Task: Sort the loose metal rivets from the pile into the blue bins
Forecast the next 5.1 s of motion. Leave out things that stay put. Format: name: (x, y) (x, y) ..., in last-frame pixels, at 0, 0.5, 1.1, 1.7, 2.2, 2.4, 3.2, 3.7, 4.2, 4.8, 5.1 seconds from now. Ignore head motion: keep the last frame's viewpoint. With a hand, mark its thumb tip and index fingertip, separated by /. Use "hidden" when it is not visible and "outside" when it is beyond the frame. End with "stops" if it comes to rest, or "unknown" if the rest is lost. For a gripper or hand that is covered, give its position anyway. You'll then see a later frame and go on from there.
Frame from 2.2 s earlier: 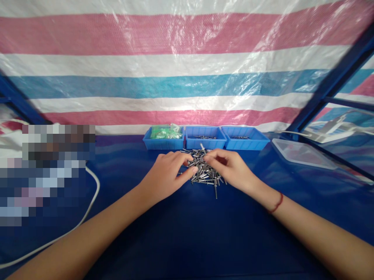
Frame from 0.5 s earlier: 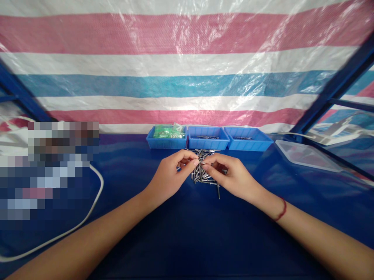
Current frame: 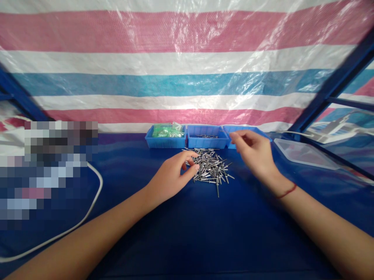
left hand: (197, 167)/(198, 159) (198, 179)/(197, 177) (193, 172)/(196, 173) (192, 166)/(193, 169) (197, 165)/(198, 165) (197, 164)/(198, 165) (197, 170)/(195, 165) (196, 177)/(193, 178) (197, 166)/(198, 165) (197, 162)/(197, 163) (193, 161)/(195, 161)
right hand: (232, 135)/(231, 142) (228, 138)/(228, 146) (213, 155)/(211, 160) (208, 161)/(206, 164) (202, 170)/(198, 171) (201, 171)/(198, 173) (234, 134)/(233, 139) (229, 139)/(227, 144) (202, 169)/(199, 172) (201, 167)/(199, 170) (206, 161)/(203, 159)

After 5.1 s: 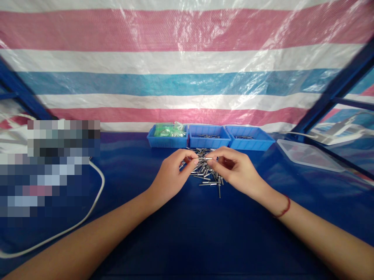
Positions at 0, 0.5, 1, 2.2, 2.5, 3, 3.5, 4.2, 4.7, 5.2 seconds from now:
silver metal rivet: (208, 159) (222, 140) hidden hidden hidden hidden hidden hidden hidden hidden
silver metal rivet: hidden hidden hidden (203, 164) (200, 164) (246, 128) hidden hidden hidden hidden
left hand: (195, 160)/(198, 161) (194, 162)/(195, 157) (188, 170)/(185, 172) (203, 169)/(202, 171) (200, 166)/(200, 167) (196, 169)/(201, 166) (197, 176)/(196, 177) (199, 169)/(200, 171) (202, 166)/(203, 164) (200, 164)/(201, 165)
right hand: (209, 161)/(205, 159) (226, 142)/(225, 146) (243, 133)/(247, 129) (207, 164)/(204, 164) (206, 167)/(203, 170) (238, 134)/(238, 138) (227, 139)/(225, 148) (205, 170)/(201, 170) (206, 168)/(203, 171) (205, 170)/(203, 172)

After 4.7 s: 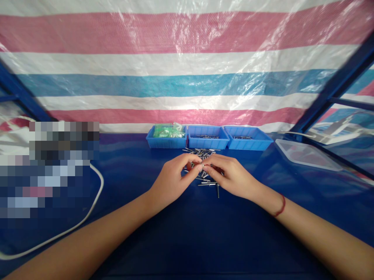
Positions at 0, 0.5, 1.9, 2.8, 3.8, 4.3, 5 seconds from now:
silver metal rivet: hidden hidden (197, 177) (202, 163) (208, 145) (241, 138) hidden
left hand: (200, 167)/(201, 164) (198, 165)/(199, 165) (193, 175)/(194, 178) (199, 166)/(201, 168) (198, 167)/(198, 161) (201, 180)/(200, 180) (197, 167)/(198, 170)
right hand: (204, 168)/(201, 172) (203, 171)/(201, 173) (243, 133)/(237, 138) (206, 165)/(204, 167) (211, 153)/(209, 161) (247, 130)/(243, 134) (204, 173)/(205, 175)

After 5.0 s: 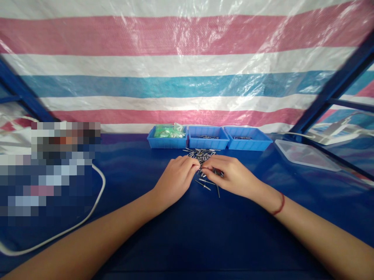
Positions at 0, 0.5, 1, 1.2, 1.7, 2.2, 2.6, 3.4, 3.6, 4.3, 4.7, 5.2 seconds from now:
silver metal rivet: (200, 168) (202, 164) (202, 164) (207, 158) (204, 160) hidden hidden hidden hidden hidden hidden hidden
silver metal rivet: hidden hidden hidden hidden hidden hidden hidden (203, 162) (199, 164) (227, 134) hidden hidden
left hand: (197, 167)/(198, 169) (202, 169)/(203, 164) (198, 164)/(200, 164) (197, 162)/(199, 162) (197, 161)/(198, 159) (202, 181)/(203, 177) (199, 170)/(199, 174) (201, 166)/(202, 166) (201, 166)/(201, 166) (199, 171)/(199, 171) (200, 176)/(199, 180) (198, 164)/(199, 163)
right hand: (204, 172)/(205, 174) (203, 169)/(199, 172) (204, 168)/(201, 169) (209, 161)/(205, 160) (211, 159)/(211, 166) (249, 130)/(246, 135) (221, 146)/(219, 150) (206, 164)/(205, 165) (206, 164)/(205, 166) (227, 140)/(224, 143) (238, 136)/(235, 138) (202, 169)/(200, 173)

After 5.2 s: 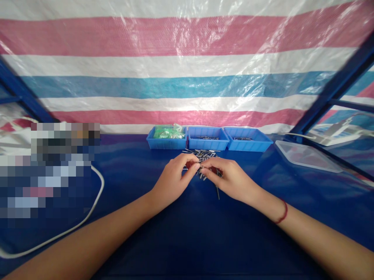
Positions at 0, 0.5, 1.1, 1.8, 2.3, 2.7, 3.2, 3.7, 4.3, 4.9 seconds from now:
silver metal rivet: (200, 165) (201, 165) (202, 163) (210, 146) hidden hidden hidden hidden hidden hidden
silver metal rivet: (218, 192) (218, 192) (218, 192) (218, 192) (218, 192) (213, 185) (208, 177) (202, 168) (201, 163) (206, 160)
left hand: (197, 166)/(198, 164) (198, 165)/(198, 166) (199, 168)/(200, 168) (198, 164)/(199, 156) (214, 201)/(223, 196) (213, 198)/(213, 197) (198, 186)/(201, 187) (201, 172)/(203, 170) (199, 166)/(199, 166) (198, 165)/(199, 166)
right hand: (202, 170)/(199, 175) (201, 169)/(198, 174) (207, 165)/(203, 165) (216, 148)/(218, 156) (245, 134)/(236, 137) (226, 140)/(222, 147) (206, 177)/(206, 181) (207, 169)/(206, 173) (202, 164)/(204, 176) (206, 162)/(206, 162)

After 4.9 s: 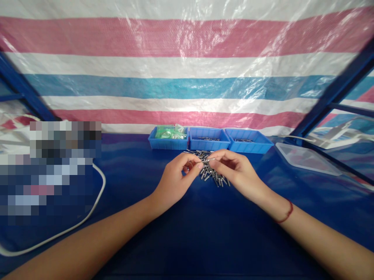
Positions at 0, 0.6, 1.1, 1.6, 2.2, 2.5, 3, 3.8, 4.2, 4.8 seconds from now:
silver metal rivet: (209, 160) (233, 137) hidden hidden hidden hidden hidden hidden hidden hidden
left hand: (201, 165)/(201, 166) (203, 170)/(204, 161) (202, 178)/(201, 175) (197, 170)/(199, 171) (201, 168)/(204, 169) (203, 171)/(201, 170) (202, 167)/(199, 167) (196, 171)/(195, 172) (199, 167)/(200, 169) (203, 170)/(204, 170)
right hand: (209, 162)/(209, 163) (238, 137)/(239, 142) (240, 135)/(239, 140) (213, 157)/(214, 164) (204, 167)/(204, 167) (205, 166)/(204, 167) (205, 168)/(204, 173) (233, 139)/(228, 143) (207, 166)/(205, 164) (208, 166)/(206, 166)

